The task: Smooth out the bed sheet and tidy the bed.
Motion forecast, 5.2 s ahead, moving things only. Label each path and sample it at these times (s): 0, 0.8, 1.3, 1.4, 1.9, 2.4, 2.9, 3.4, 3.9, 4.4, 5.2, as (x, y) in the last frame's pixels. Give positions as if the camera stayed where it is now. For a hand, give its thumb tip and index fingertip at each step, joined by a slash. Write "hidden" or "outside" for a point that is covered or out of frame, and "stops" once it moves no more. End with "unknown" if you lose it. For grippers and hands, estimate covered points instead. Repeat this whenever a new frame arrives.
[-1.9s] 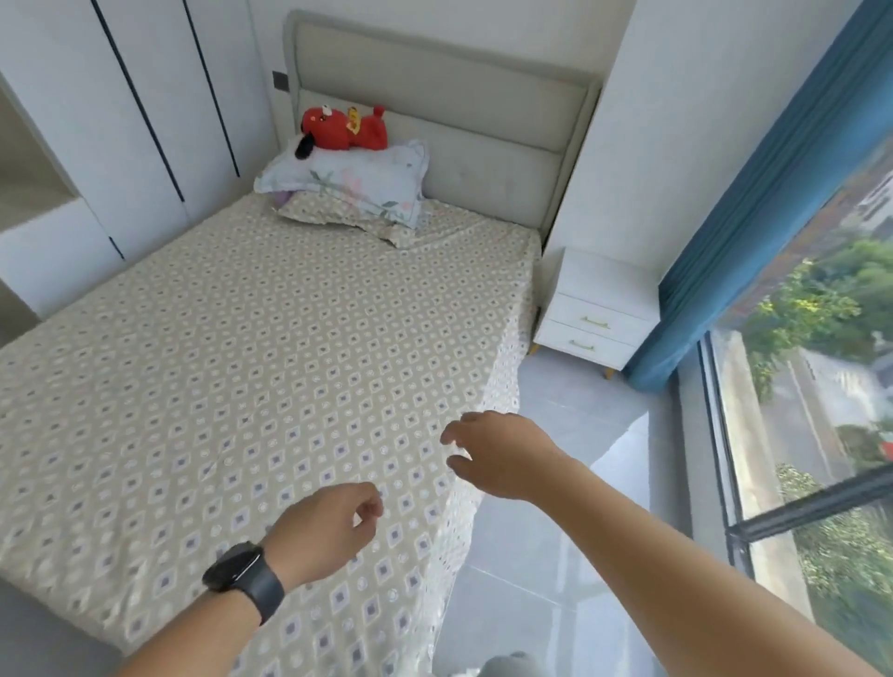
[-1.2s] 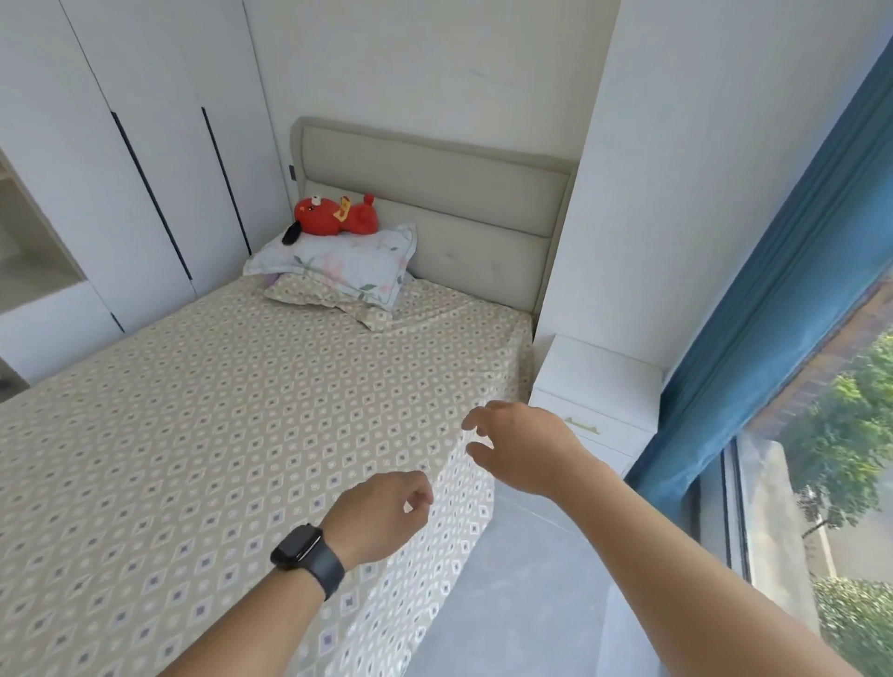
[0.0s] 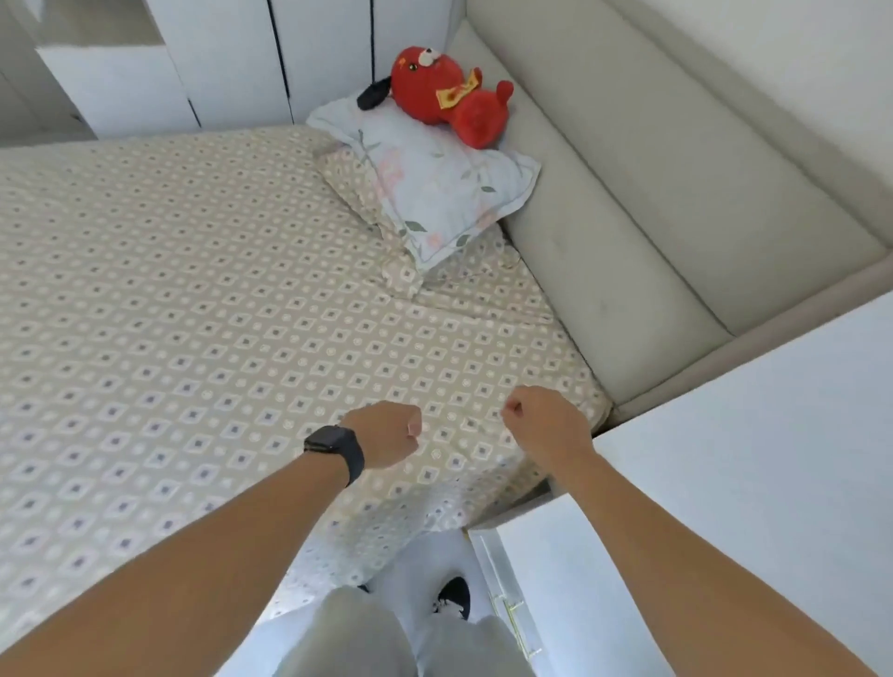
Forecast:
beige diamond-patterned bed sheet: (209, 321) (347, 342) (359, 352) (363, 350) (400, 366) (424, 360) (461, 363) (468, 365) (406, 359) (330, 397) (197, 440)
left hand: (413, 432)/(417, 435) (411, 475)/(412, 466) (410, 485)/(417, 483) (415, 494)/(421, 493) (467, 467)/(465, 453) (472, 461)/(483, 457) (536, 437)/(531, 429) (531, 439)/(534, 432) (462, 464)/(474, 455) (319, 530)/(328, 515) (198, 590)/(188, 564)
right hand: (510, 406)/(509, 419) (480, 445)/(474, 438) (507, 473)/(497, 465) (498, 465)/(491, 462) (548, 434)/(536, 421) (562, 433)/(550, 431) (591, 415)/(585, 404) (596, 423)/(597, 421) (502, 426)/(498, 429) (399, 497)/(387, 493) (269, 546)/(265, 551)

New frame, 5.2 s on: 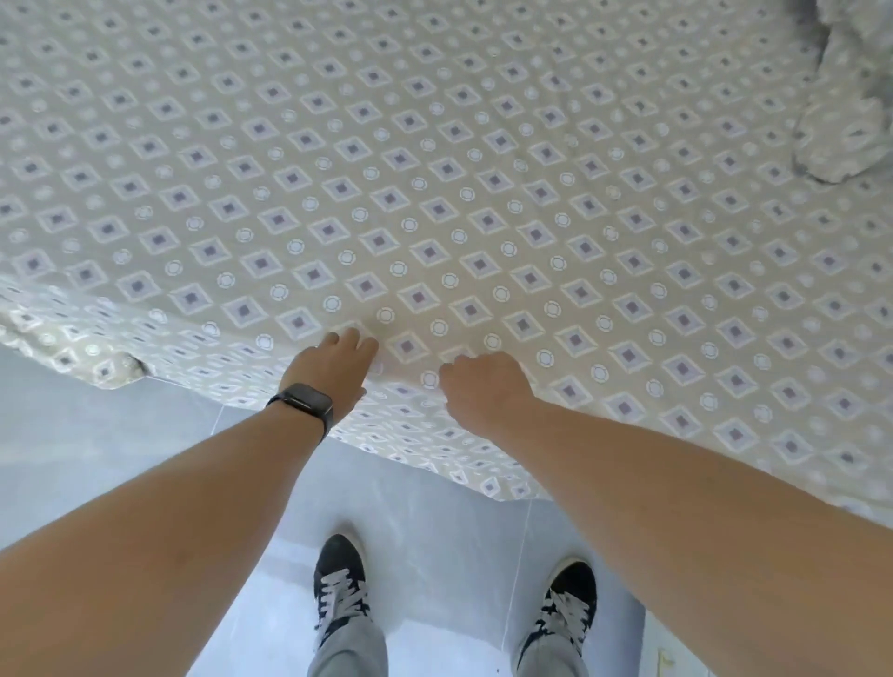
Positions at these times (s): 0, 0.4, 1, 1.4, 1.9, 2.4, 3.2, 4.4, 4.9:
beige diamond-patterned bed sheet: (446, 195) (369, 204) (468, 41) stops
left hand: (363, 384)/(366, 344) (297, 362)/(322, 356) outside unknown
right hand: (472, 394)/(465, 396) (427, 383)/(417, 389) unknown

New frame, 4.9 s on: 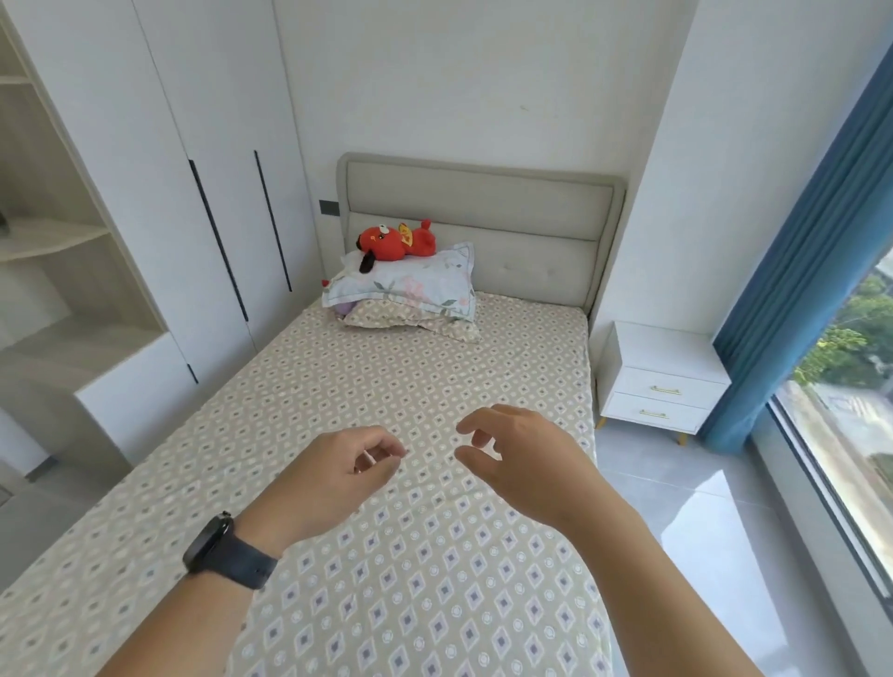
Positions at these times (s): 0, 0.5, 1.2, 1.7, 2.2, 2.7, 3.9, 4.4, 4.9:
left hand: (399, 458)/(405, 460) (288, 457)/(296, 459) (73, 430)/(84, 434) outside outside outside (1, 292)/(39, 295) (63, 263)/(93, 270) (148, 244)/(162, 250)
right hand: (456, 444)/(455, 425) (333, 453)/(333, 436) (114, 432)/(129, 422) (23, 424)/(42, 414) outside outside (9, 294)/(38, 294) (64, 266)/(87, 268) (142, 238)/(159, 239)

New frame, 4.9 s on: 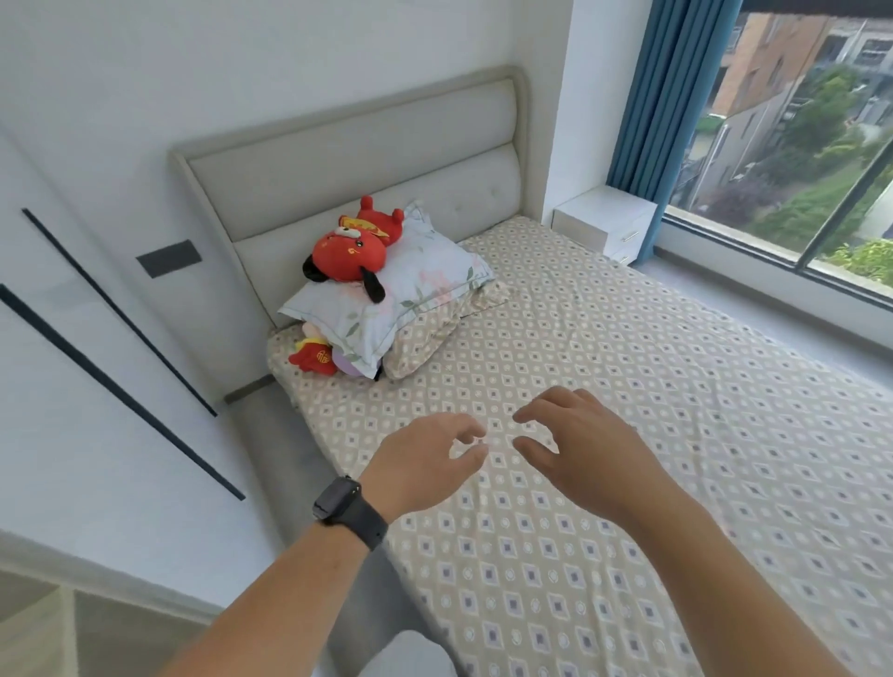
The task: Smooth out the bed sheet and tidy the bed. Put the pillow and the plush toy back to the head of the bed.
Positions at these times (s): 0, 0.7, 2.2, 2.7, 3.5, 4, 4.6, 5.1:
loose beige patterned cloth: hidden hidden (316, 272) (328, 265) (316, 127) (384, 128) (536, 131) (480, 242)
pale blue floral pillow: (398, 286) (398, 286) (425, 323) (431, 338) (442, 288) (535, 283) stops
beige patterned pillow: (430, 332) (430, 332) hidden hidden (405, 305) (487, 302) stops
left hand: (487, 442)/(488, 432) (365, 287)/(372, 293) (303, 298)/(311, 289) (337, 264)/(337, 280) (321, 73)/(311, 72) unknown
right hand: (514, 433)/(508, 410) (404, 277)/(409, 276) (361, 298)/(355, 296) (375, 294)/(369, 289) (348, 247)/(353, 237) unknown

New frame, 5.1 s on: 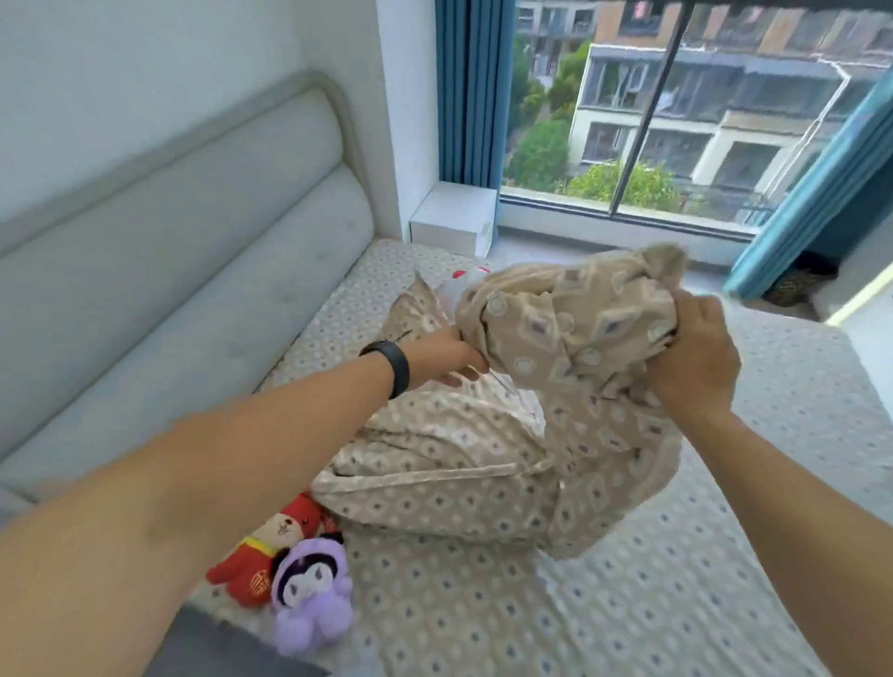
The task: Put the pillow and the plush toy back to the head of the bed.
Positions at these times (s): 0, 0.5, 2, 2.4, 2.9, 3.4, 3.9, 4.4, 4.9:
beige diamond-patterned bed sheet: (656, 544) (656, 544) (656, 544) (656, 544) (656, 544) (656, 544) (656, 544) (656, 544) (716, 551)
loose beige patterned cloth: (572, 384) (400, 441) outside outside (703, 608) (652, 606) (728, 623) (871, 467) (831, 506)
left hand: (491, 367)/(493, 351) (354, 464)/(351, 410) outside (869, 590)/(844, 577) (646, 598)/(622, 568) (584, 608)/(536, 561) (745, 580)/(737, 573) (711, 632)/(710, 610) outside
right hand: (654, 337)/(664, 292) (467, 415)/(447, 388) outside outside (844, 636)/(782, 572) (722, 607)/(680, 574) (764, 580)/(752, 576) (884, 527)/(874, 504) (791, 650)/(779, 641)

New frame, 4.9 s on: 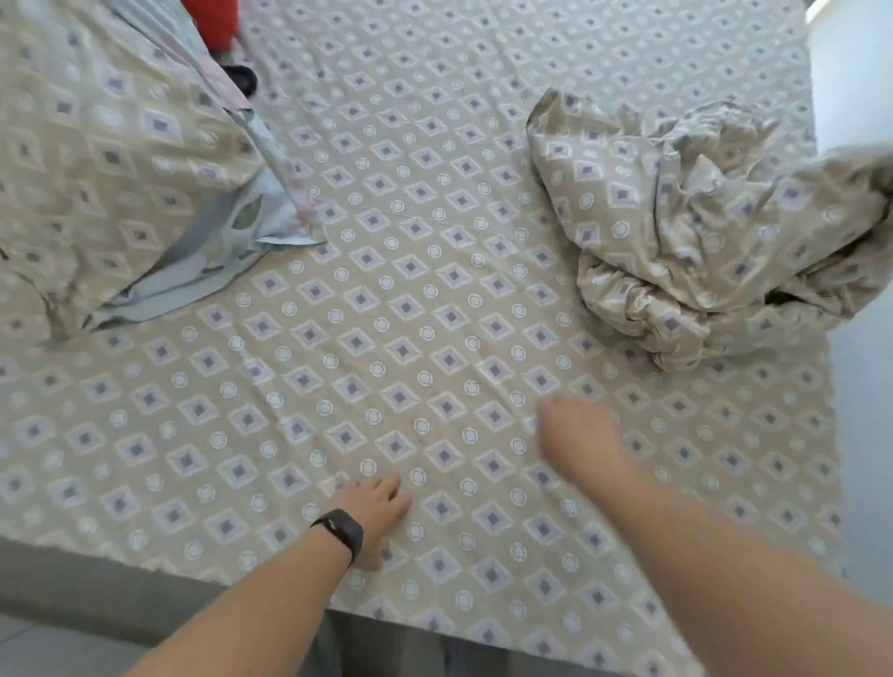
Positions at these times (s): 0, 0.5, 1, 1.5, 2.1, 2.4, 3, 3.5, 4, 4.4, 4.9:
beige diamond-patterned bed sheet: (405, 279) (407, 348) (439, 357) (429, 366) (418, 348) (420, 336) (407, 332) (377, 139) stops
left hand: (384, 549)/(406, 491) (318, 628)/(338, 615) (356, 625)/(363, 601) (177, 558)/(213, 526) (150, 563)/(166, 570) (166, 575)/(171, 574) (5, 524)/(36, 517) outside outside outside outside
right hand: (556, 420)/(549, 411) (427, 601)/(419, 590) (414, 608)/(427, 599) (271, 601)/(288, 592) (235, 569)/(245, 575) (226, 588)/(246, 587) (115, 539)/(116, 543) outside outside outside outside

